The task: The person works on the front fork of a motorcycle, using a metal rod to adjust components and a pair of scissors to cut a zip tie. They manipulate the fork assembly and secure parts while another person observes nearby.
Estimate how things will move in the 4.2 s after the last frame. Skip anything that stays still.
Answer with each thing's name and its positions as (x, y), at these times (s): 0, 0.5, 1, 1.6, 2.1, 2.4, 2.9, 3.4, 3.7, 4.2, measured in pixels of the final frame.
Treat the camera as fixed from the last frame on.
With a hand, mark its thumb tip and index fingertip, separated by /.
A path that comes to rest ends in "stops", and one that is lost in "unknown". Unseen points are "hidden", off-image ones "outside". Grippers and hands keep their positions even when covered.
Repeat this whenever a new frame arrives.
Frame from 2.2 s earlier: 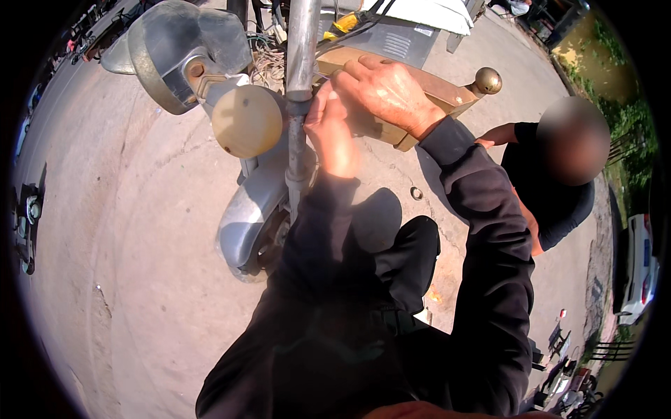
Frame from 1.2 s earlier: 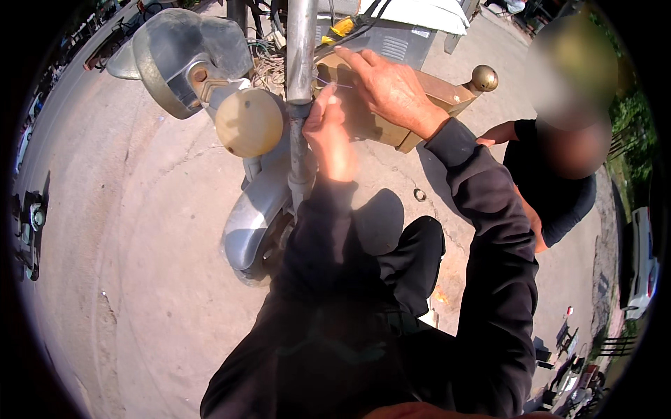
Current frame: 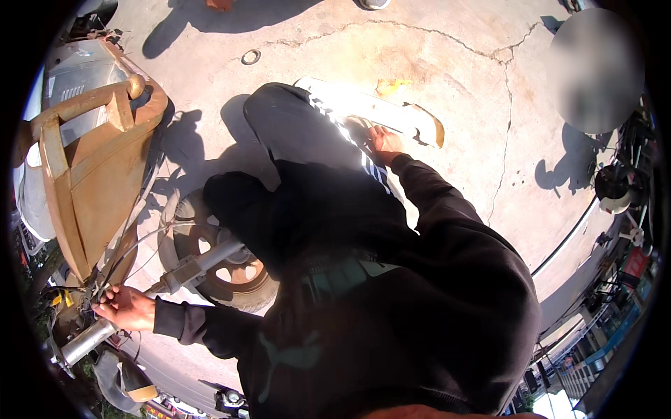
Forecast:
metal scissors: (362, 128) (366, 123) (172, 213) (111, 275) (111, 274) (88, 278) (302, 48) (390, 147) hidden hidden
roll of black electrical tape: (251, 57) (251, 57) (251, 57) (251, 57) (251, 57) (251, 57) (251, 57) (251, 57) (251, 57) (218, 35)
thin electrical wire: (96, 299) (101, 300) (95, 294) (96, 283) (94, 293) (96, 287) (94, 286) (95, 295) (95, 293) hidden
left hand: (100, 307)/(100, 303) (107, 301)/(100, 295) (101, 291)/(92, 282) (101, 284)/(94, 272) (101, 292)/(90, 282) (107, 288)/(96, 280) (99, 294)/(92, 277) (96, 299)/(91, 283) (99, 298)/(91, 285) (119, 261)/(113, 270)
right hand: (372, 138)/(374, 130) (379, 128)/(370, 114) (188, 229)/(176, 213) (120, 284)/(121, 261) (118, 288)/(118, 260) (97, 291)/(100, 264) (299, 74)/(318, 55) (388, 143)/(400, 130) (227, 60)/(251, 28) (191, 68)/(194, 53)

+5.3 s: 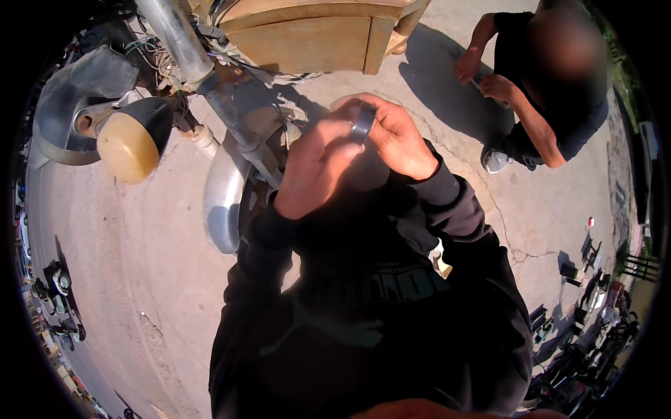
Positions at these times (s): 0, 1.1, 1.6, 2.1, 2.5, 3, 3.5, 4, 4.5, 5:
roll of black electrical tape: (362, 124) (357, 100) (379, 115) (374, 122) (375, 129) (375, 114) (382, 116) (382, 117) (382, 120) (397, 121)
left hand: (354, 151)/(354, 134) (353, 122)/(353, 113) (371, 141)/(375, 122) (365, 145)/(371, 131) (352, 141)/(361, 129) (353, 131)/(354, 120) (357, 133)/(355, 122) (354, 130)/(353, 123) (353, 132)/(355, 124) (362, 140)/(368, 144)
right hand: (358, 124)/(342, 113) (374, 85)/(357, 88) (385, 109)/(379, 99) (384, 120)/(380, 105) (379, 133)/(375, 113) (380, 142)/(380, 123) (385, 144)/(378, 126) (386, 145)/(376, 126) (382, 143)/(379, 132) (402, 128)/(396, 113)

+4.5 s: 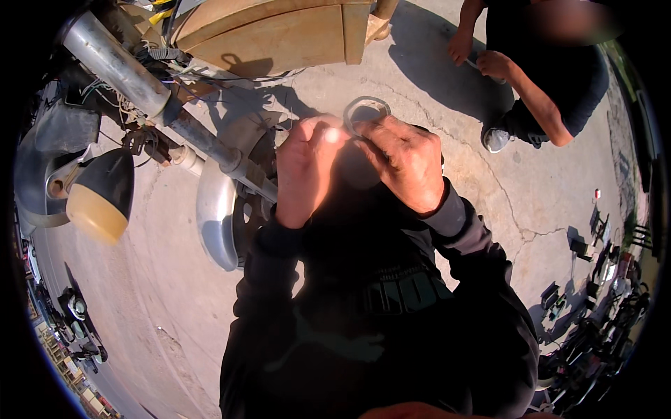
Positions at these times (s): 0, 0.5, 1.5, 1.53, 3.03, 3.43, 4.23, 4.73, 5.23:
roll of black electrical tape: (367, 116) (386, 117) outside outside outside (397, 44) (335, 146) (320, 119) (457, 186)
left hand: (336, 134)/(337, 125) (346, 143)/(354, 147) (333, 86)/(335, 77) (323, 73)/(326, 58) outside (470, 5)/outside (338, 171)/(331, 160) (318, 136)/(311, 117) (304, 124)/(294, 101)
right hand: (370, 143)/(364, 131) (390, 125)/(381, 109) outside outside outside (468, 20)/outside (350, 152)/(352, 153) (370, 133)/(354, 134) (453, 195)/(449, 197)

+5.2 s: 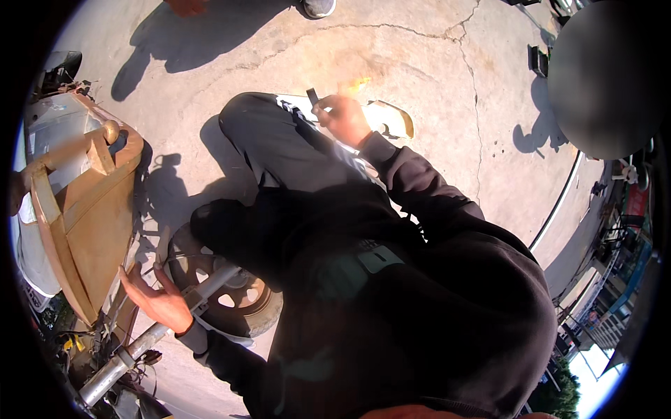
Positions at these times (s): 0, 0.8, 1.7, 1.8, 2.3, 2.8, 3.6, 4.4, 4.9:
short strip of black tape: hidden hidden hidden (145, 330) (136, 319) (88, 313) (106, 320) (106, 329) (104, 323)
left hand: (155, 265)/(138, 264) (160, 290)/(147, 285) (164, 342)/(159, 342) (156, 332)/(155, 332) (140, 322)/(132, 320) (114, 330)/(108, 316) (110, 335)/(110, 332) (111, 331)/(109, 328) (111, 330)/(104, 316)
right hand: (318, 113)/(320, 116) (267, 99)/(263, 96) (154, 340)/(162, 337) (143, 336)/(150, 328) (129, 319)/(132, 314) (87, 311)/(88, 308) (99, 316)/(102, 314) (103, 327)/(103, 320) (102, 318)/(99, 309)

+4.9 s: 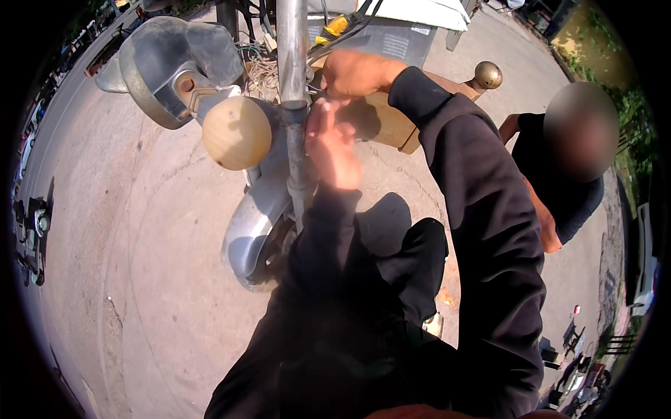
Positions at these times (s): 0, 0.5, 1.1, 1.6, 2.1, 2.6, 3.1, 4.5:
short strip of black tape: (317, 92) hidden hidden (321, 82) (329, 78) (327, 80) hidden hidden
thin electrical wire: (317, 96) (321, 90) (326, 83) (322, 84) (331, 81) (326, 82) hidden (322, 90)
left hand: (324, 105)/(329, 99) (319, 98)/(329, 98) (331, 90)/(332, 83) (330, 89)/(332, 85) (338, 86)/(337, 87) (331, 89)/(335, 83) (332, 89)/(330, 83) (326, 100)/(331, 94)
right hand: (332, 97)/(335, 95) (331, 92)/(322, 81) (341, 73)/(342, 68) (331, 72)/(336, 65) (331, 71)/(337, 64) (332, 70)/(336, 63) (323, 78)/(327, 69) (339, 65)/(337, 88)

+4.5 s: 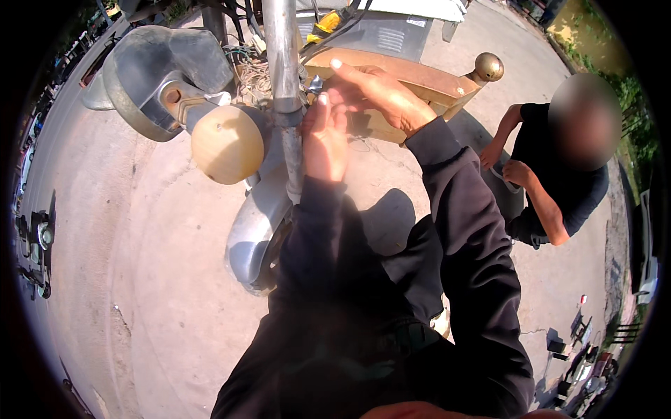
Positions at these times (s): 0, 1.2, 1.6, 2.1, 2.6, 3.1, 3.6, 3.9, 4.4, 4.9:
thin electrical wire: (318, 90) hidden hidden (314, 93) (301, 100) hidden hidden hidden hidden hidden
left hand: (322, 101)/(328, 95) (315, 107)/(316, 96) (321, 106)/(320, 95) (320, 102)/(331, 96) (312, 107)/(315, 102) (296, 112)/(314, 105) (301, 111)/(317, 103) (300, 109)/(317, 102) (301, 110)/(315, 104) (321, 120)/(325, 112)
right hand: (334, 63)/(333, 88) (315, 99)/(324, 96) (315, 87)/(316, 86) (327, 80)/(323, 98) (315, 98)/(318, 94) (297, 107)/(298, 104) (302, 102)/(302, 99) (303, 100)/(307, 98) (306, 106)/(308, 105) (310, 108)/(310, 104)

